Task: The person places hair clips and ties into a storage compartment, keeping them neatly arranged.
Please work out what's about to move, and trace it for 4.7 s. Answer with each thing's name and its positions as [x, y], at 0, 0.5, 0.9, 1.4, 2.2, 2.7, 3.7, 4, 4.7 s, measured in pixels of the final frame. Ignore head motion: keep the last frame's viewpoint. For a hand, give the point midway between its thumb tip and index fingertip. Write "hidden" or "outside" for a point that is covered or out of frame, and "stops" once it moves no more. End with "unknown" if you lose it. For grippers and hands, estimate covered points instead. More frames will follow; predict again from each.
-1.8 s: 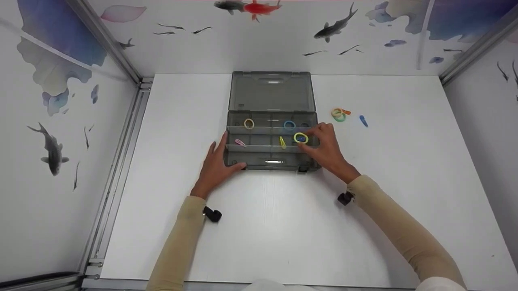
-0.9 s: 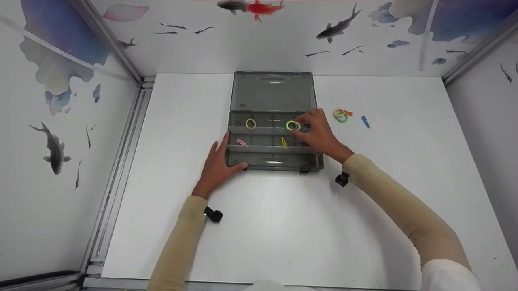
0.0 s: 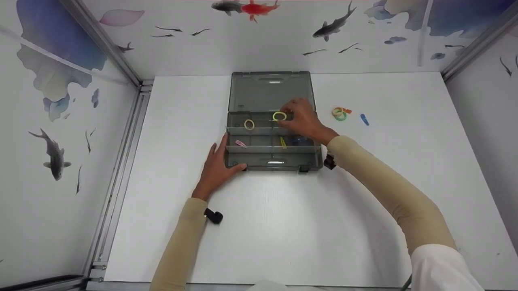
yellow hair tie: [279, 116] [273, 119] [270, 119] [273, 125] stops
right hand: [283, 119] [277, 122] [274, 121] [274, 120] [288, 120] [298, 129] [325, 125] [336, 122] [361, 116]

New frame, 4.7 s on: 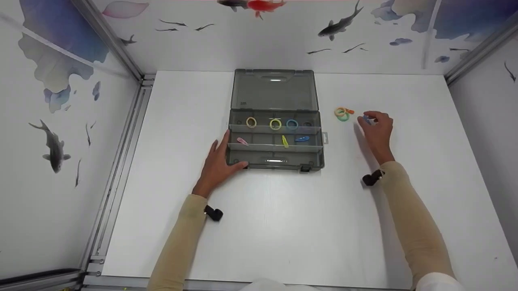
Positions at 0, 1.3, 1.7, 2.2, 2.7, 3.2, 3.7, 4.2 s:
blue hair clip: [368, 120] [368, 120] [367, 120] [365, 120] [363, 121] [365, 121] [355, 122] [338, 126]
right hand: [364, 117] [366, 119] [365, 119] [366, 120] [363, 123] [364, 123] [356, 124] [340, 128]

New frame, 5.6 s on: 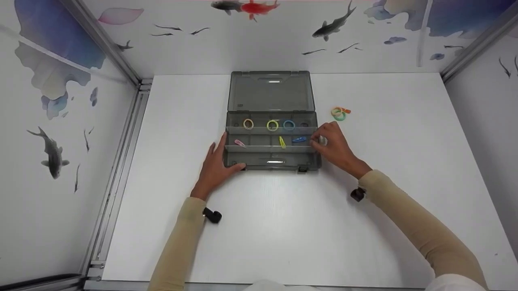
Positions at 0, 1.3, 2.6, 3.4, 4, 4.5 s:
blue hair clip: [311, 139] [299, 142] stops
right hand: [314, 142] [315, 140] [337, 126] [342, 114] stops

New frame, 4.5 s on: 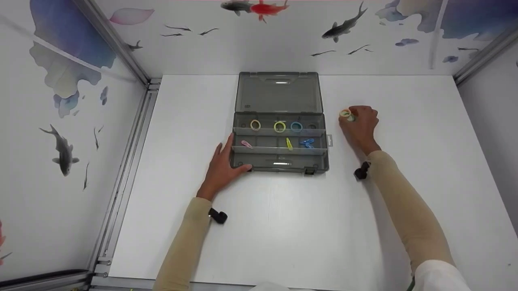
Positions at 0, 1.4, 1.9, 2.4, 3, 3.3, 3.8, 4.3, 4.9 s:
peach hair tie: [345, 113] [332, 118] [320, 126] [309, 124] [298, 122] [292, 122] [283, 120] [274, 119] [267, 118]
right hand: [348, 115] [333, 120] [322, 129] [311, 128] [300, 125] [295, 125] [286, 125] [277, 123] [271, 122]

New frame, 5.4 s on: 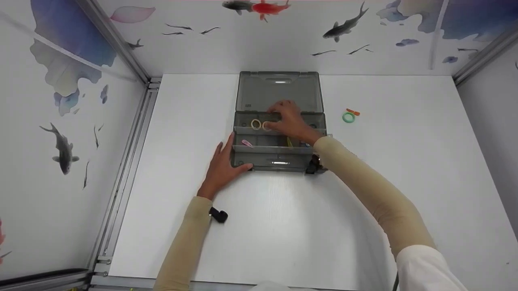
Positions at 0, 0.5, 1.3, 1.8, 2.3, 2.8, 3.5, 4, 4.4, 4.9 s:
right hand: [270, 120] [277, 117] [298, 123] [311, 127] [319, 133] [328, 134] [349, 124] [354, 122] stops

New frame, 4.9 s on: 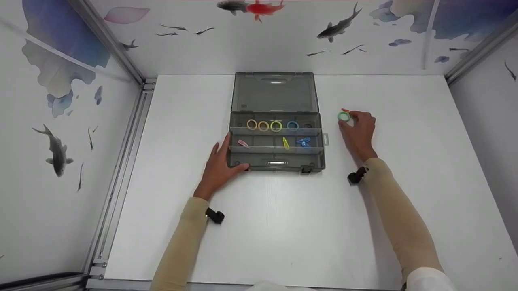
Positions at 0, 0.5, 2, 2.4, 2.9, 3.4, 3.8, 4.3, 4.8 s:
green hair tie: [343, 116] [343, 117] [334, 114] [315, 112] [287, 121] [273, 124] [261, 124] [245, 121] [238, 120]
right hand: [348, 118] [348, 118] [337, 116] [319, 115] [291, 123] [278, 127] [265, 126] [250, 122] [243, 122]

